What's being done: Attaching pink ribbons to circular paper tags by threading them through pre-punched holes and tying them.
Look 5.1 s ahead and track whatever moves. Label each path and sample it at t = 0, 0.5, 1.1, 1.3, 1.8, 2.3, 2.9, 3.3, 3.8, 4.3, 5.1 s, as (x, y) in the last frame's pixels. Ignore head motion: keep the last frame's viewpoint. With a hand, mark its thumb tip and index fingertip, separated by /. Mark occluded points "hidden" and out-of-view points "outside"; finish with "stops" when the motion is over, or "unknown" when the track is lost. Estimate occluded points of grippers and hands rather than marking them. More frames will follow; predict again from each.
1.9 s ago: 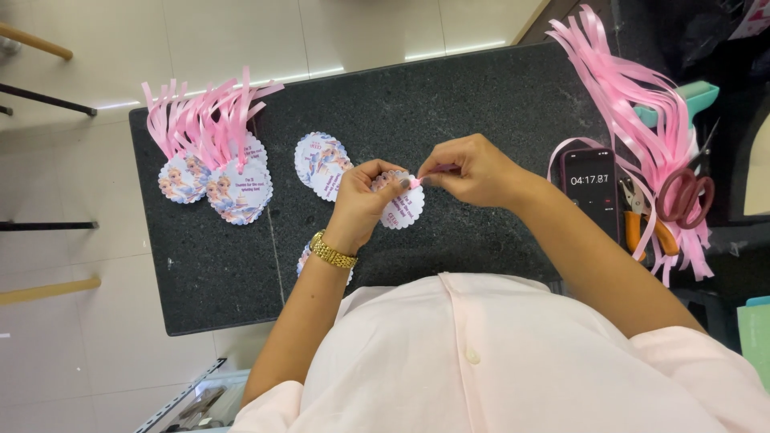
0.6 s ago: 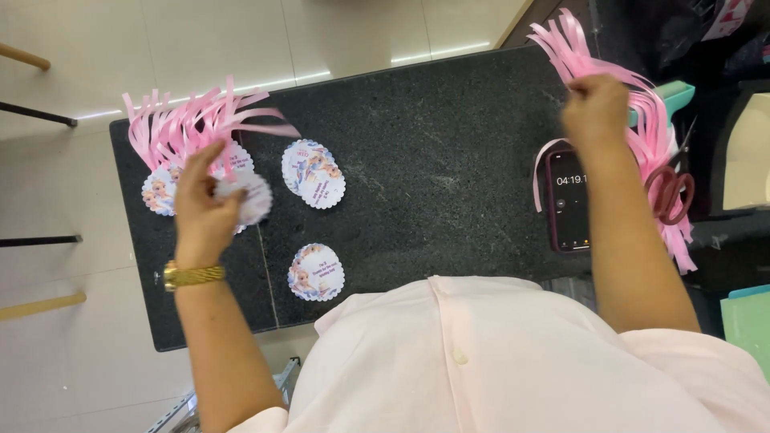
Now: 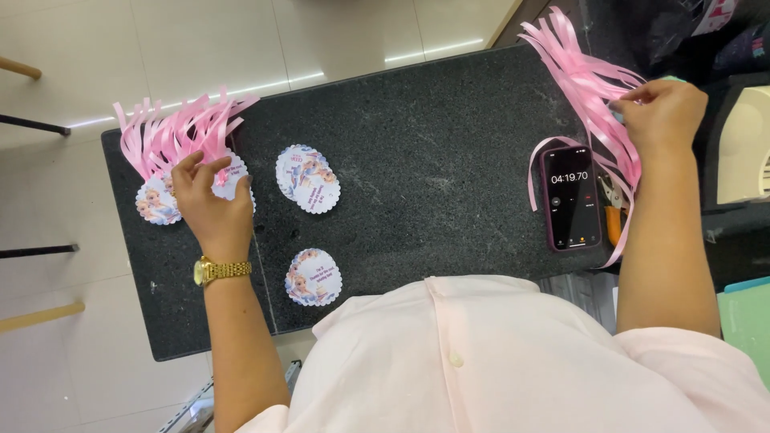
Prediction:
round scalloped paper tag: (316, 191) (316, 191) (316, 191) (316, 191) (316, 191) (316, 191) (316, 191) (316, 191) (316, 191) (319, 192) (396, 203)
pink satin ribbon strip: hidden hidden (629, 83) (644, 38) (436, 137) (447, 77) (445, 66) (424, 168) (416, 209) (420, 198) (407, 192)
left hand: (244, 174)/(230, 162) (301, 171)/(297, 163) (317, 178)/(314, 170) (330, 175)/(328, 167) (391, 133)/(408, 117) (421, 116)/(441, 103) (432, 135)/(455, 129) (411, 141)/(411, 124) (384, 193)/(389, 183) (332, 208)/(321, 187) (381, 192)/(387, 187)
right hand: (606, 98)/(623, 95) (624, 95)/(621, 95) (623, 74)/(618, 79) (664, 56)/(654, 47) (454, 134)/(435, 124) (458, 75)/(436, 78) (441, 48)/(431, 44) (403, 150)/(404, 141) (391, 197)/(386, 193) (405, 194)/(402, 189) (394, 189)/(391, 190)

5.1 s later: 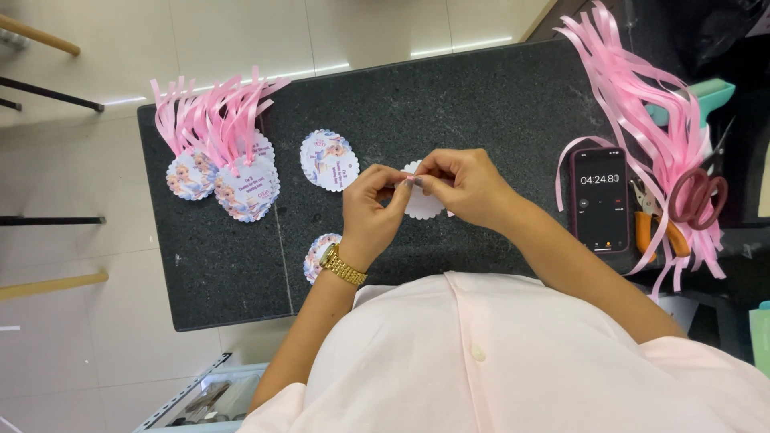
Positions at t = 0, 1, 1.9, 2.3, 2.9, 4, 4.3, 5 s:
round scalloped paper tag: (422, 192) (426, 182) (412, 176) (416, 170) (412, 157) (422, 176) stops
pink satin ribbon strip: (433, 183) (443, 179) (434, 188) (443, 194) (420, 172) (434, 202) (436, 204) (443, 207)
left hand: (407, 180)/(414, 176) (420, 190)/(415, 165) (413, 184)/(410, 189) (412, 181)/(415, 183) (414, 173)/(401, 169) (420, 176)/(412, 156) (413, 180)/(410, 167) (420, 182)/(438, 171)
right hand: (421, 179)/(418, 180) (426, 176)/(426, 178) (427, 181)/(418, 178) (428, 168)/(422, 167) (434, 171)/(421, 166) (421, 183)/(415, 174) (423, 186)/(417, 179) (431, 188)/(427, 163)

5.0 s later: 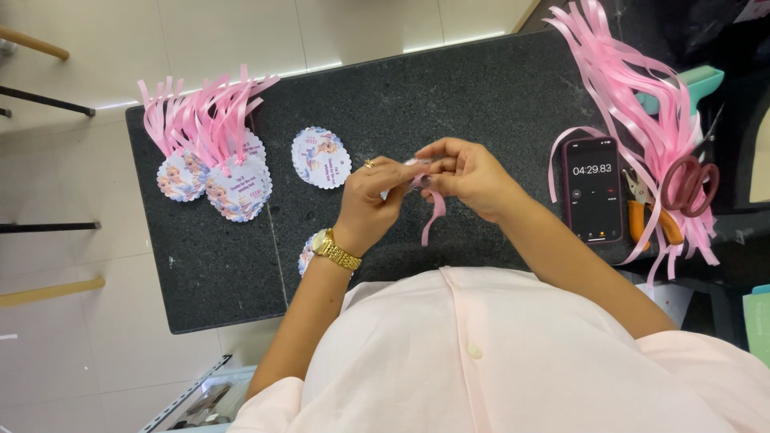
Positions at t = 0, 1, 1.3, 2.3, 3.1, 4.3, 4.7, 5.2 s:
round scalloped paper tag: (413, 174) (414, 169) (415, 181) (406, 161) (410, 196) (410, 172) (402, 169) (395, 161)
pink satin ribbon strip: (434, 202) (432, 169) (440, 174) (418, 170) (430, 177) (437, 170) (435, 176) (429, 163)
left hand: (410, 177)/(428, 166) (427, 172)/(436, 150) (430, 179)/(436, 146) (409, 165)/(400, 153) (429, 203)/(421, 186) (417, 168)/(423, 165) (404, 166)/(411, 162) (409, 158)/(411, 157)
right hand: (422, 183)/(418, 158) (438, 170)/(442, 141) (450, 168)/(437, 144) (420, 172)/(419, 149) (433, 175)/(429, 172) (421, 209)/(412, 145) (438, 187)/(419, 160) (445, 158)/(425, 160)

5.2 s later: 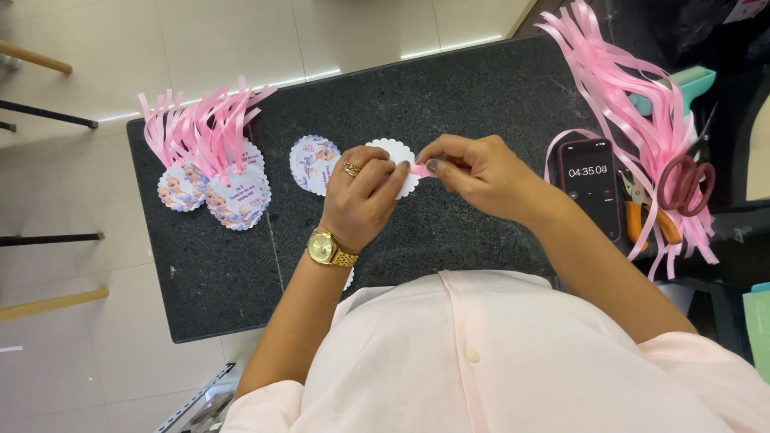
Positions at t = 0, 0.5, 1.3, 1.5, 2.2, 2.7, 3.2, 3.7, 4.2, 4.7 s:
round scalloped paper tag: (391, 168) (393, 173) (399, 175) (399, 171) (388, 168) (392, 179) (395, 178) (399, 184) stops
pink satin ribbon strip: (425, 171) (427, 174) (436, 187) (435, 175) (427, 160) (421, 146) (439, 177) (454, 177) (434, 191) (437, 194)
left hand: (405, 166)/(407, 165) (401, 169)/(409, 166) (402, 165)/(410, 175) (399, 163)/(414, 161) (390, 163)/(403, 162) (405, 170)/(402, 168) (406, 170)/(402, 167) (397, 177)/(410, 182) (415, 181)/(413, 188) (390, 178)/(404, 183)
right hand: (440, 165)/(421, 167) (429, 180)/(422, 169) (420, 163)/(423, 169) (429, 159)/(426, 158) (446, 162)/(439, 157) (435, 145)/(425, 144) (418, 160)/(415, 153) (437, 157)/(420, 159) (423, 179)/(423, 182) (429, 166)/(418, 152)

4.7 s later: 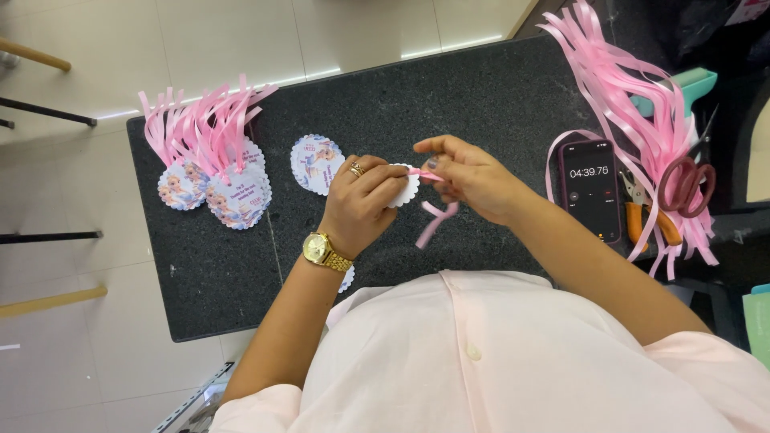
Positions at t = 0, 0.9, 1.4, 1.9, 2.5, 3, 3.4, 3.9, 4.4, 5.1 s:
round scalloped paper tag: (397, 185) (398, 204) (393, 209) (330, 208) (238, 188) (237, 195) stops
pink satin ribbon strip: (439, 192) (418, 187) (425, 166) (367, 168) (235, 136) (227, 142) stops
pink satin ribbon strip: hidden hidden hidden hidden (636, 115) (497, 148) (466, 116) (458, 83) (445, 93) (438, 187)
left hand: (391, 176)/(405, 182) (418, 200)/(410, 175) (415, 206)/(407, 182) (334, 196)/(328, 172) (242, 176)/(221, 171) (477, 145)/(487, 92) (444, 105)/(465, 97) (453, 91)/(472, 109) (451, 101)/(459, 120) (419, 154)/(416, 149)
right hand: (430, 164)/(418, 151) (426, 173)/(420, 184) (439, 149)/(435, 158) (626, 114)/(621, 114) (641, 108)/(640, 111) (496, 141)/(497, 141) (466, 124)/(460, 123) (466, 94)/(462, 80) (445, 93)/(448, 80) (421, 158)/(419, 153)

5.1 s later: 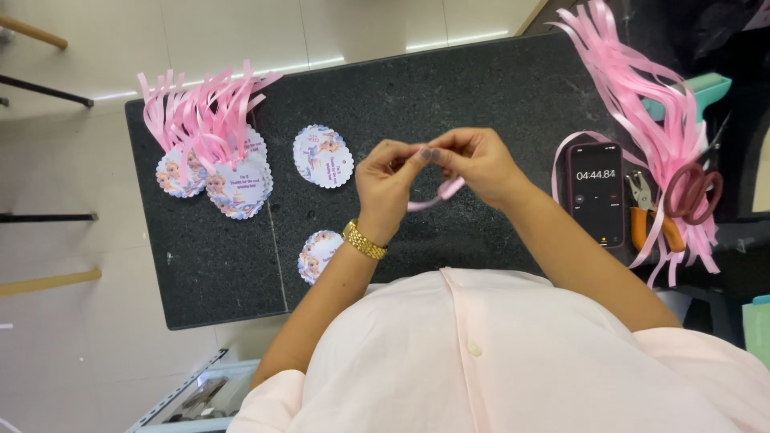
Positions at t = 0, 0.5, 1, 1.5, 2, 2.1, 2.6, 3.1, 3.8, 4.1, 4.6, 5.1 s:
pink satin ribbon strip: (445, 186) (458, 192) (440, 168) (418, 176) (440, 173) (443, 170) (441, 177) (432, 178) (418, 166) (419, 169) (422, 175) (423, 175)
round scalloped paper tag: (327, 161) (328, 160) (390, 168) (411, 198) (425, 173) (427, 172) (431, 181) (423, 181) (419, 154) (415, 155) (414, 159) (419, 166)
left hand: (427, 152)/(424, 147) (352, 176)/(338, 162) (373, 166)/(386, 161) (404, 171)/(406, 177) (414, 178)/(400, 142) (419, 179)/(410, 152) (416, 177)/(421, 171) (418, 176)/(415, 181) (401, 165)/(397, 159) (415, 169)/(401, 162) (423, 172)/(410, 166) (426, 182)/(421, 163)
right hand: (429, 155)/(427, 151) (426, 172)/(423, 167) (421, 167)/(417, 167) (415, 175)/(409, 168) (428, 164)/(424, 165) (426, 163)/(426, 164) (426, 169)/(426, 172) (430, 170)/(419, 173) (434, 172)/(427, 161) (426, 170)/(422, 160) (425, 174)/(420, 166) (432, 171)/(423, 167)

